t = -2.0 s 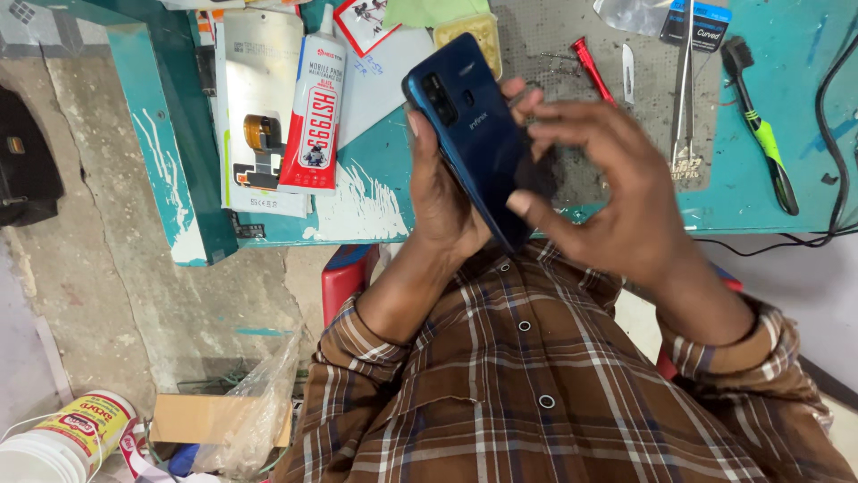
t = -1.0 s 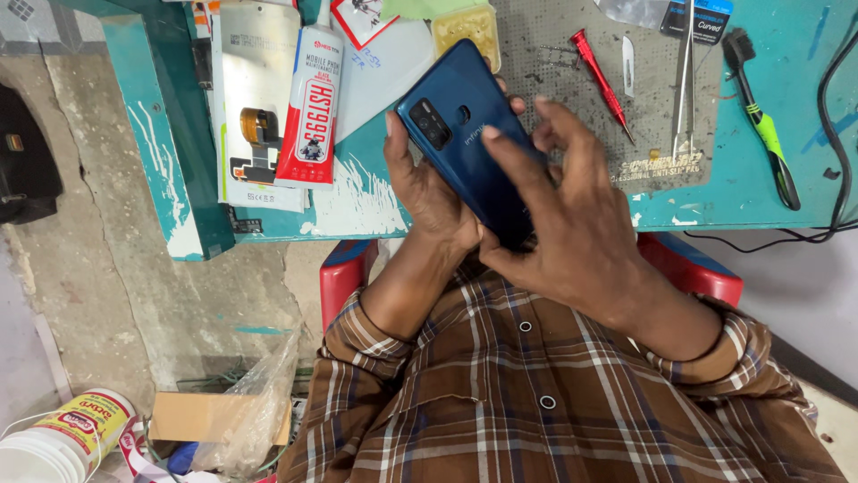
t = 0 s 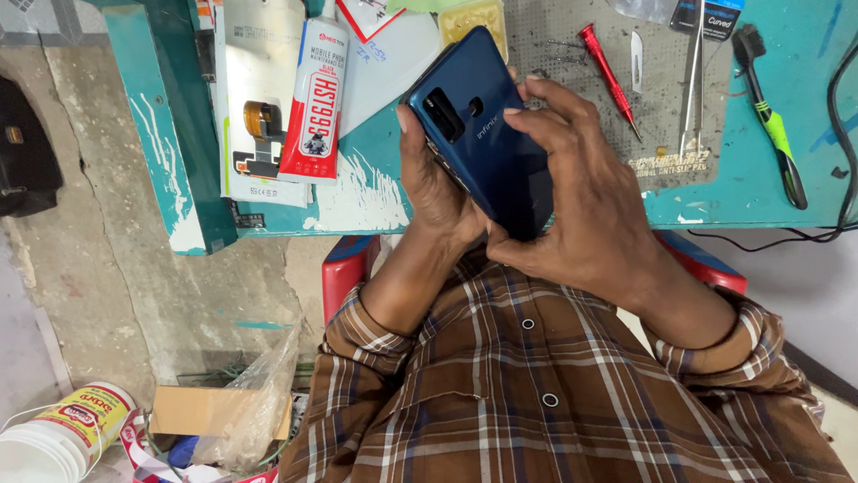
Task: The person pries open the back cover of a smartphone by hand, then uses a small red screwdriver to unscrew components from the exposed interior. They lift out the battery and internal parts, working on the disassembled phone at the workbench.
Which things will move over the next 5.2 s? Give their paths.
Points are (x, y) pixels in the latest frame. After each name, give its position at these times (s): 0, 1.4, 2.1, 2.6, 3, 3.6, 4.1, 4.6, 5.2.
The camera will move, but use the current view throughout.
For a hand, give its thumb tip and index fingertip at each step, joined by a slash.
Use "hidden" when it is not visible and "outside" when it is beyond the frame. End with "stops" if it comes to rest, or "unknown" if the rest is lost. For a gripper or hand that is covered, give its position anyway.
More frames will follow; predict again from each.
smartphone body with battery: (476, 142) (436, 202) (434, 187) (450, 178) (451, 176) (452, 172) (428, 225) (450, 224) (478, 223)
blue phone back cover: (484, 133) (432, 206) (436, 188) (452, 180) (509, 125) (620, 113) (765, 117) (754, 109) (787, 127)
black motherboard cover with camera window: hidden hidden hidden hidden (408, 129) (410, 124) (386, 190) (417, 191) (444, 185)
left hand: (396, 109)/(486, 79) (417, 174)/(392, 139) (343, 144)/(414, 115) (342, 148)/(439, 97) (342, 134)/(440, 107) (340, 137)/(455, 93) (320, 206)/(425, 148) (346, 212)/(459, 159) (379, 193)/(483, 155)
right hand: (488, 233)/(516, 112) (512, 275)/(486, 219) (507, 264)/(504, 213) (494, 265)/(511, 197) (580, 201)/(559, 176) (712, 173)/(660, 187) (838, 185)/(791, 198) (814, 172)/(775, 179) (604, 268)/(638, 221)

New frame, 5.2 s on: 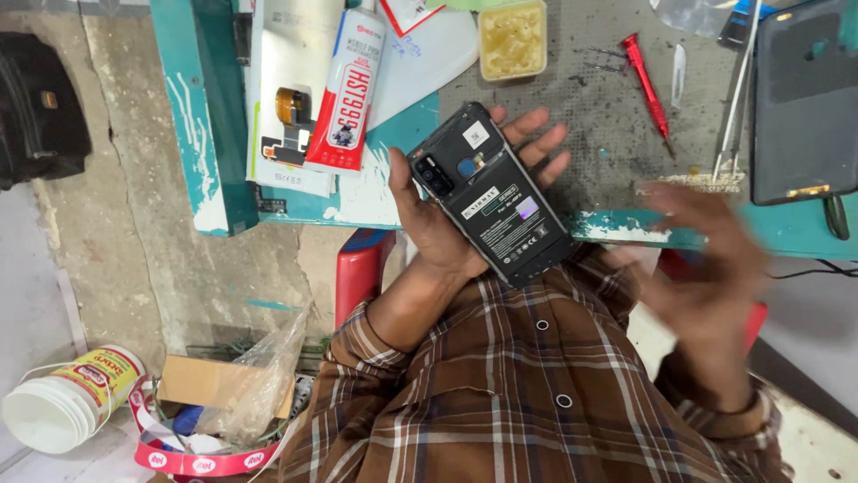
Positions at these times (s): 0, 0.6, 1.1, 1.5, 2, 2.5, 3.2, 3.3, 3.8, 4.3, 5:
smartphone body with battery: (489, 195) (539, 171) (562, 157) (574, 155) (588, 145) (620, 131) (644, 118) (645, 116) (649, 116) (649, 114) (691, 74)
small red screwdriver: (648, 91) (648, 91) (648, 91) (695, 73) (786, 102) (675, 178) (685, 169) (688, 164) hidden hidden hidden
black motherboard cover with camera window: (456, 149) (493, 142) (505, 146) (510, 143) (523, 158) (553, 151) (572, 141) (575, 140) (577, 138) (577, 139) (611, 97)
left hand: (384, 154)/(502, 117) (411, 165)/(439, 100) (502, 193)/(505, 104) (507, 186)/(509, 102) (537, 194)/(514, 126) (556, 191)/(542, 121) (576, 182)/(562, 98) (577, 182)/(562, 97) (582, 182)/(567, 96) (580, 185)/(573, 98) (628, 140)/(613, 73)
right hand: (625, 256)/(669, 206) (557, 233)/(582, 174) (634, 124)/(656, 109) (692, 95)/(705, 75) (733, 122)/outside (626, 193)/(720, 176) (624, 182)/(711, 177) (626, 179)/(707, 162) (620, 196)/(646, 179) (601, 213)/(625, 199) (642, 173)/(700, 146)

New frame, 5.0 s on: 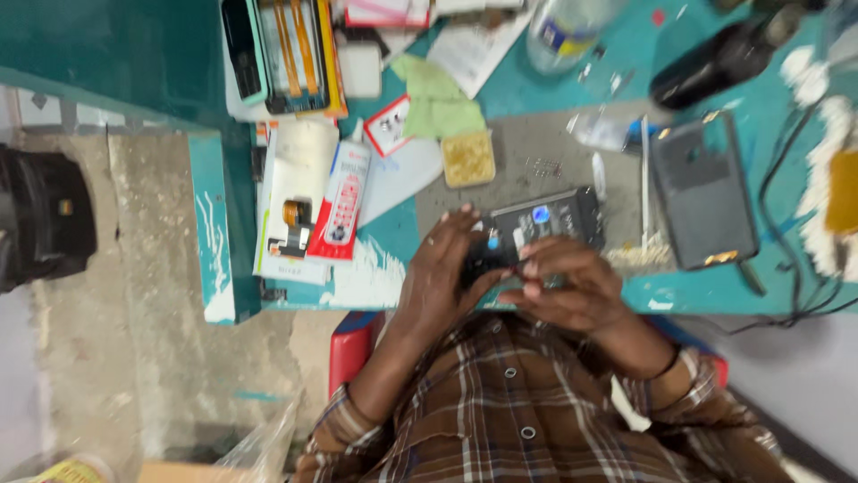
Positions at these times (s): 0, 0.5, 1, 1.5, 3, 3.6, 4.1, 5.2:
smartphone body with battery: (532, 231) (523, 219) (511, 226) (505, 230) (504, 231) (505, 229) stops
black motherboard cover with camera window: (485, 246) (476, 237) (462, 242) stops
left hand: (502, 272)/(483, 231) (491, 260)/(476, 229) (478, 263)/(469, 236) (474, 263)/(463, 240) (471, 264)/(459, 232) (472, 262)/(461, 232) (474, 267)/(464, 231) (462, 269)/(447, 216)
right hand: (505, 300)/(524, 288) (494, 280)/(504, 267) (492, 271)/(487, 256) (483, 277)/(485, 264) (479, 269)/(477, 256) (483, 266)/(476, 250) (477, 280)/(476, 271) (486, 265)/(484, 253)

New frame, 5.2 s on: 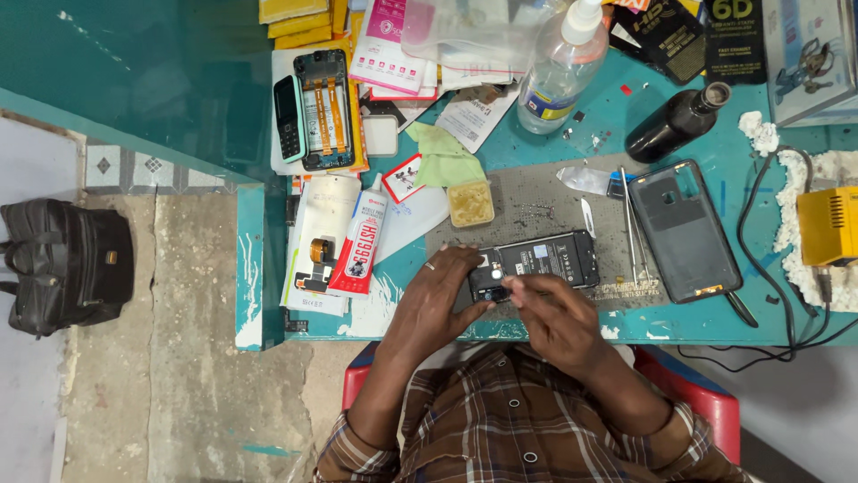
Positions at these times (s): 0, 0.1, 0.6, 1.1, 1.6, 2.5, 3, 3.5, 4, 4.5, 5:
smartphone body with battery: (534, 266) (534, 266) (537, 265) (533, 276) (540, 274) (550, 270) (554, 270) (554, 267) (555, 266) (545, 267) (555, 264)
blue phone back cover: (685, 231) (685, 231) (685, 231) (685, 231) (685, 231) (685, 231) (685, 231) (685, 231) (685, 231) (685, 231) (705, 215)
small red screwdriver: hidden hidden hidden (598, 296) (600, 294) (586, 279) (581, 276) (579, 271) (577, 267) (664, 270) (771, 262)
black motherboard cover with camera window: (487, 278) (487, 277) (487, 277) (487, 281) (496, 278) (504, 270) (505, 270) (504, 268) (502, 267) (507, 263) (551, 250)
left hand: (491, 305)/(477, 256) (491, 306)/(478, 255) (489, 305)/(480, 255) (486, 312)/(480, 266) (494, 307)/(489, 258) (505, 303)/(488, 243) (506, 301)/(490, 230) (505, 301)/(484, 226) (505, 300)/(473, 223) (514, 297)/(480, 216) (555, 285)/(534, 199)
right hand: (514, 301)/(513, 288) (512, 305)/(520, 290) (511, 303)/(510, 288) (611, 301)/(655, 293) (606, 301)/(649, 282) (592, 284)/(631, 269) (588, 281)/(623, 267) (587, 276)/(625, 261) (582, 274)/(620, 261) (679, 262)/(715, 247) (734, 258)/(759, 251)

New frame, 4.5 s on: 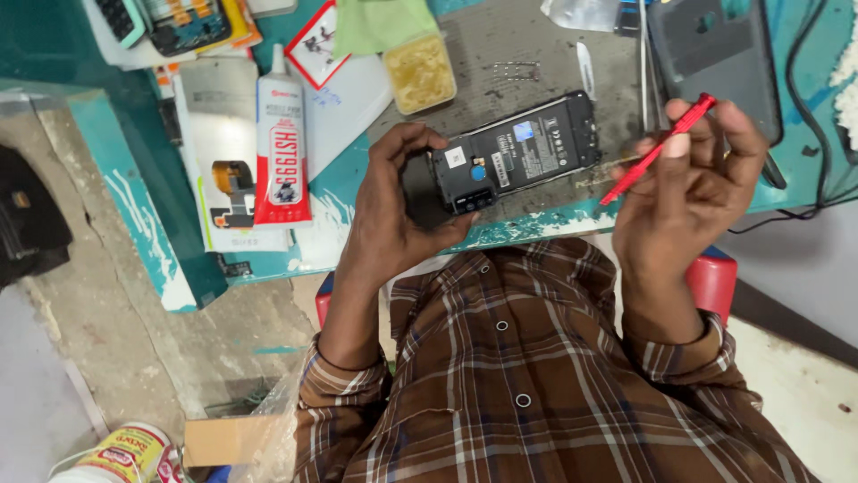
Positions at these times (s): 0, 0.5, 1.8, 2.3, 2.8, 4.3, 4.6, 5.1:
smartphone body with battery: (516, 152) (527, 147) (527, 147) (527, 147) (527, 147) (521, 148) (510, 157) (496, 166)
blue phone back cover: (717, 67) (721, 71) (460, 112) (389, 114) (418, 100) (409, 97) stops
small red screwdriver: (657, 150) (787, 119) (561, 24) (546, 42) (540, 18) (611, 41) (611, 41) (642, 39)
black motherboard cover with camera window: (464, 174) (518, 151) (322, 148) (343, 130) hidden (360, 114) stops
left hand: (476, 215)/(419, 121) (525, 194)/(489, 87) (353, 185)/(227, 114) (363, 172)/(288, 78) (378, 136)/(431, 80) (471, 211)/(437, 159) (469, 214)/(431, 156) (496, 230)/(467, 187)
right hand: (678, 143)/(726, 117) (743, 121)/(778, 109) (525, 67)/(521, 53) (484, 65)/(486, 43) (512, 80)/(523, 51) (583, 167)/(617, 113) (581, 179)/(610, 128) (625, 69)/(612, 47)

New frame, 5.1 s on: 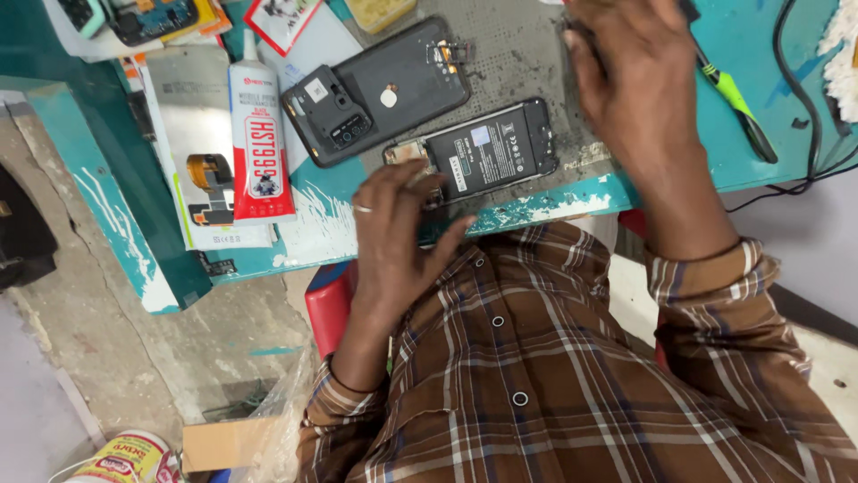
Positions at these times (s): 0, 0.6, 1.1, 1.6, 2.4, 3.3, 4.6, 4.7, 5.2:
smartphone body with battery: (475, 154) (466, 145) (464, 139) (468, 140) (466, 140) (459, 137) stops
small red screwdriver: (612, 10) (659, 3) (604, 138) (600, 145) (555, 161) (562, 146) (572, 137) (570, 140) (575, 136)
left hand: (471, 219)/(437, 174) (474, 188)/(452, 144) (471, 182)/(436, 131) (474, 184)/(437, 131) (481, 185)/(414, 123) (482, 203)/(381, 127) (508, 252)/(455, 222) (508, 253)/(457, 222) (508, 240)/(462, 199)
right hand: (595, 43)/(580, 19) (634, 34)/outside (588, 148)/(659, 133) (579, 154)/(642, 141) (541, 178)/(575, 171) (567, 155)/(587, 148) (570, 136)/(590, 122) (571, 144)/(593, 128) (572, 134)/(599, 124)

